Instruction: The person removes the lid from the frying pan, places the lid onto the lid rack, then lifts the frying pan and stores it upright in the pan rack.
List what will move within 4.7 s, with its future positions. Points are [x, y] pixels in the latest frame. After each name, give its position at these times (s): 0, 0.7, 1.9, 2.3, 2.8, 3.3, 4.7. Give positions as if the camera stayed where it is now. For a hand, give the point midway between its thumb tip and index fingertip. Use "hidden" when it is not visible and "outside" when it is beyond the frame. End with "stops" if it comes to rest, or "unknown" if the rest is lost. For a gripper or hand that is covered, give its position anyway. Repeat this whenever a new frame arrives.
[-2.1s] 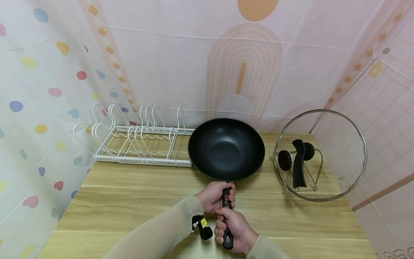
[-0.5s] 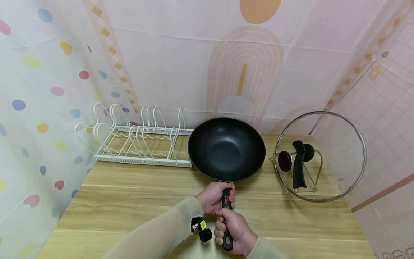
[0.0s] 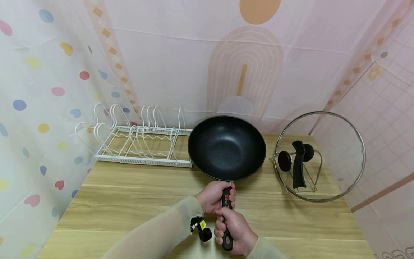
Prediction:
black frying pan: [227, 150] [227, 148] [226, 145] [226, 144] [226, 143] [225, 142] [225, 138]

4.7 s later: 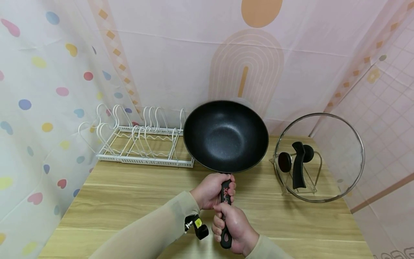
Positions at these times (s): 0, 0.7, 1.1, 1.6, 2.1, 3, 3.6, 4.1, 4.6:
black frying pan: [226, 139] [226, 137] [225, 135] [225, 134] [225, 133] [225, 131] [223, 129] [220, 128] [217, 126]
left hand: [223, 178] [223, 176] [222, 176] [222, 175] [222, 174] [222, 173] [220, 172] [218, 171] [216, 171]

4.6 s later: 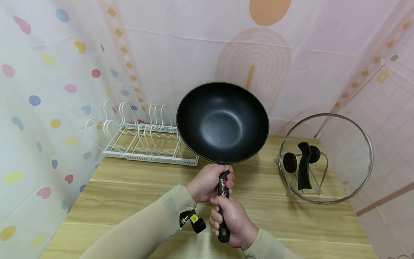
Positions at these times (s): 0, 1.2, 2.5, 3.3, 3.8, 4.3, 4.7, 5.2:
black frying pan: [223, 125] [215, 123] [203, 119] [197, 117] [194, 116] [192, 115] [189, 114] [186, 112]
left hand: [221, 169] [215, 167] [207, 164] [202, 164] [199, 163] [198, 162] [196, 163] [194, 164]

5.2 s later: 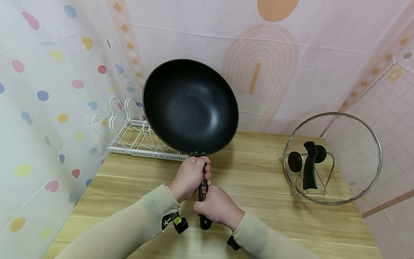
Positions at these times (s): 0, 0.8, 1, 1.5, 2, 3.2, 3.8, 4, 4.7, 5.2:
black frying pan: [191, 109] [185, 106] [183, 105] [180, 103] [180, 101] [179, 94] [175, 91] [174, 90] [169, 90] [167, 89]
left hand: [199, 161] [193, 161] [192, 161] [190, 161] [189, 159] [185, 157] [183, 155] [181, 155] [175, 155] [173, 153]
right hand: [192, 207] [188, 206] [185, 205] [182, 205] [176, 205] [169, 201] [166, 200] [164, 201] [159, 201] [158, 200]

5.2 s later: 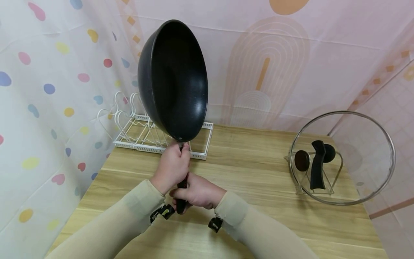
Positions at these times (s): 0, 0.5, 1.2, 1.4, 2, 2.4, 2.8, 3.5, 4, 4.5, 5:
black frying pan: [173, 84] [171, 83] [166, 81] [165, 81] [164, 80] [163, 82] [162, 82] [161, 87] [159, 91] [159, 94] [160, 97]
left hand: [178, 149] [175, 149] [171, 148] [171, 147] [169, 148] [169, 148] [167, 148] [165, 151] [163, 153] [162, 155] [163, 157]
right hand: [162, 196] [160, 193] [156, 192] [155, 192] [154, 193] [152, 192] [151, 193] [150, 194] [148, 195] stops

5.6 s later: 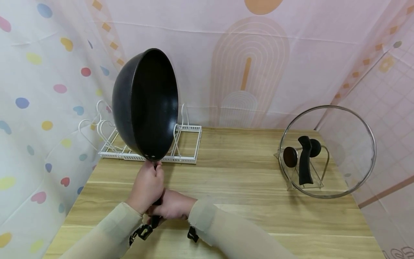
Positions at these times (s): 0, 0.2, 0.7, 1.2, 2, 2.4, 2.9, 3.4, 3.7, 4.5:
black frying pan: [146, 106] [148, 109] [151, 112] [155, 116] [158, 123] [160, 126] stops
left hand: [151, 166] [153, 167] [155, 168] [156, 171] [159, 174] stops
right hand: [138, 211] [138, 211] [141, 213] [143, 215] [144, 218] [144, 219] [145, 219] [144, 215] [146, 214] [152, 212]

